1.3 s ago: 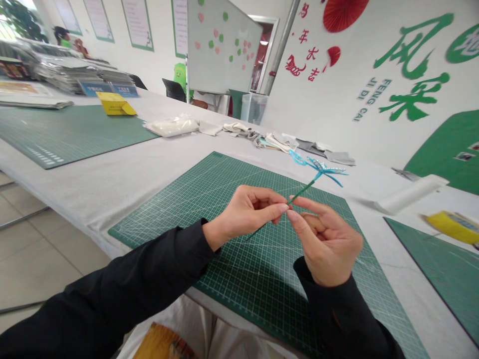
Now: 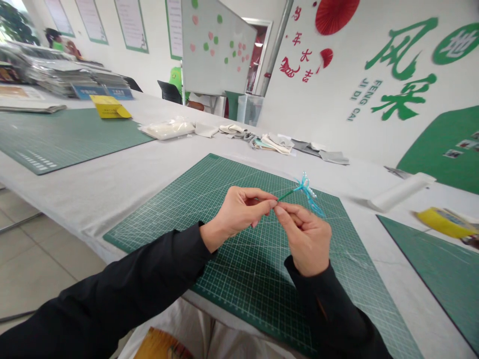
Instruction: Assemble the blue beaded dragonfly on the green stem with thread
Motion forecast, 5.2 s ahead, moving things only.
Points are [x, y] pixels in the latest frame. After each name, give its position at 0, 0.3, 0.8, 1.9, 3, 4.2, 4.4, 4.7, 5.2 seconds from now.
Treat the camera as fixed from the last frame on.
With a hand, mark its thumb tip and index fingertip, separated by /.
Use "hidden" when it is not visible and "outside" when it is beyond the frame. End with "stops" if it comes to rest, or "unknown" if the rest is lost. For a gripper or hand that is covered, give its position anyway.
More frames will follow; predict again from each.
blue beaded dragonfly on green stem: [296, 189] [290, 185] [255, 156] [333, 77] [346, 18] [362, 111] [303, 81] [196, 16] [248, 60]
left hand: [280, 203]/[279, 204] [277, 201]/[275, 203] [251, 169]/[251, 174] [308, 110]/[303, 124] [307, 77]/[298, 102] [327, 134]/[324, 150] [284, 113]/[282, 124] [199, 64]/[198, 69] [237, 97]/[235, 105]
right hand: [277, 210]/[274, 207] [275, 209]/[271, 206] [305, 214]/[301, 219] [306, 178]/[297, 181] [316, 189]/[302, 192] [320, 162]/[295, 155] [334, 183]/[310, 187] [356, 220]/[352, 224] [425, 33]/[398, 48]

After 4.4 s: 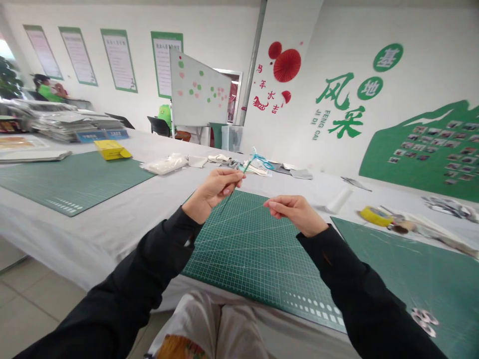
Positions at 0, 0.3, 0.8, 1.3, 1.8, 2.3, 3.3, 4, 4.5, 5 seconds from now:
blue beaded dragonfly on green stem: [249, 164] [204, 141] [227, 156] [247, 175] [239, 175] [256, 197] [257, 202] [260, 205] [252, 195] [256, 200]
left hand: [244, 175]/[244, 180] [205, 156]/[204, 158] [223, 169]/[223, 173] [242, 187]/[240, 193] [234, 186]/[233, 189] [253, 205]/[253, 210] [255, 210]/[255, 214] [257, 212]/[257, 215] [249, 205]/[250, 208] [253, 208]/[253, 211]
right hand: [269, 204]/[264, 206] [297, 220]/[298, 224] [293, 142]/[288, 144] [304, 200]/[298, 192] [333, 210]/[334, 212] [250, 212]/[250, 206] [258, 212]/[254, 210] [252, 217]/[252, 210] [284, 215]/[284, 215] [273, 208]/[270, 202]

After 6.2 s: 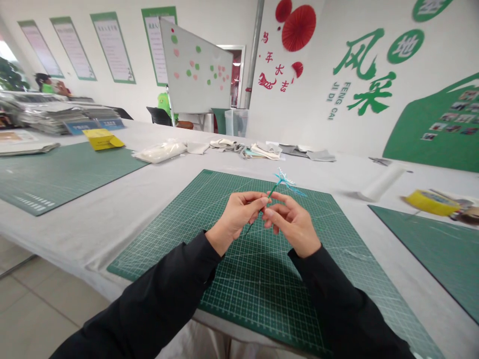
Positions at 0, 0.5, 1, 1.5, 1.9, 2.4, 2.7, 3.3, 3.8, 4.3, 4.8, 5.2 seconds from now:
blue beaded dragonfly on green stem: [275, 186] [282, 193] [283, 193] [262, 175] [273, 187] [280, 191] [278, 187] [278, 190] [282, 192] stops
left hand: [272, 200]/[271, 203] [278, 204]/[278, 205] [278, 204]/[278, 209] [259, 189]/[261, 193] [270, 199]/[270, 204] [275, 204]/[274, 208] [273, 205]/[272, 204] [273, 205]/[270, 206] [275, 208]/[271, 208] stops
right hand: [266, 211]/[268, 196] [270, 210]/[270, 205] [274, 206]/[271, 200] [303, 201]/[300, 200] [277, 205]/[269, 195] [274, 206]/[274, 206] [278, 206]/[275, 205] [275, 207]/[273, 208] [278, 208]/[277, 209] stops

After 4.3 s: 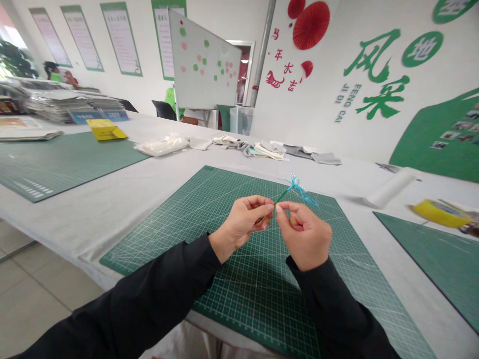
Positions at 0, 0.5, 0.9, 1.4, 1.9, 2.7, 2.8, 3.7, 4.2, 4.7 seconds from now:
blue beaded dragonfly on green stem: [287, 190] [286, 191] [285, 189] [286, 188] [274, 186] [263, 187] [259, 182] [277, 187] [277, 209] [291, 253]
left hand: [278, 206]/[273, 208] [275, 207]/[274, 213] [274, 207]/[275, 210] [276, 206]/[274, 207] [264, 202]/[265, 200] [253, 200]/[256, 199] [250, 196]/[253, 196] [265, 200]/[266, 199] [259, 216]/[263, 217] [265, 245]/[271, 247]
right hand: [280, 207]/[279, 208] [281, 208]/[279, 208] [282, 208]/[280, 208] [281, 208]/[279, 208] [283, 208]/[281, 210] [304, 205]/[301, 201] [304, 204]/[302, 200] [279, 206]/[276, 209] [295, 206]/[293, 203] [315, 195]/[313, 193]

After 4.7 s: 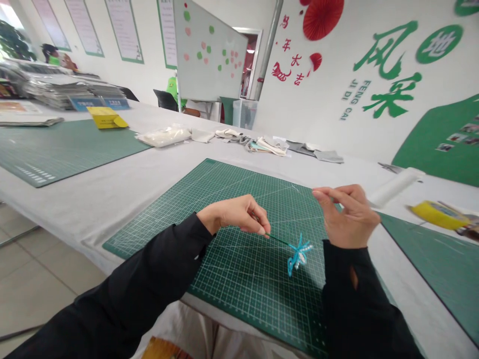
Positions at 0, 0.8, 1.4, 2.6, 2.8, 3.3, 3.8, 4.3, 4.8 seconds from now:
blue beaded dragonfly on green stem: [290, 245] [303, 216] [294, 198] [322, 257] [322, 254] [321, 245] [320, 239] [316, 231] [316, 231]
left hand: [265, 237]/[270, 239] [279, 220]/[280, 221] [274, 208]/[276, 208] [289, 255]/[287, 254] [289, 254]/[291, 253] [290, 246]/[293, 243] [290, 241]/[292, 240] [288, 235]/[290, 234] [288, 234]/[290, 234]
right hand: [317, 190]/[315, 189] [299, 206]/[295, 204] [284, 211]/[277, 209] [273, 234]/[274, 234] [277, 227]/[277, 228] [287, 220]/[286, 222] [289, 216]/[290, 219] [291, 213]/[293, 217] [291, 212]/[291, 216]

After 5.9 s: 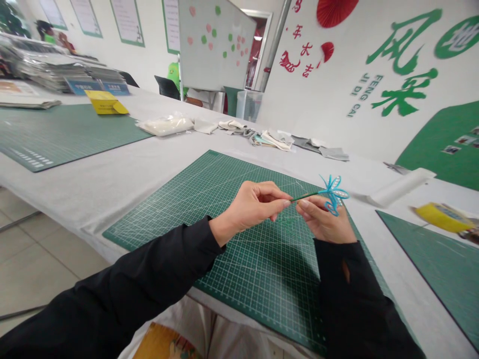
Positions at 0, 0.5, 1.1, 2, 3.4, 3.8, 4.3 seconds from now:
blue beaded dragonfly on green stem: [315, 193] [309, 181] [282, 165] [268, 201] [319, 204] [322, 212] [326, 220]
left hand: [295, 204]/[295, 205] [290, 196]/[292, 194] [269, 182]/[270, 181] [254, 197]/[258, 205] [291, 216]/[292, 213] [295, 223]/[295, 219] [296, 228]/[299, 226]
right hand: [299, 202]/[300, 208] [296, 203]/[296, 203] [285, 207]/[275, 211] [318, 196]/[318, 202] [310, 217]/[301, 220] [332, 199]/[334, 218] [312, 193]/[304, 202]

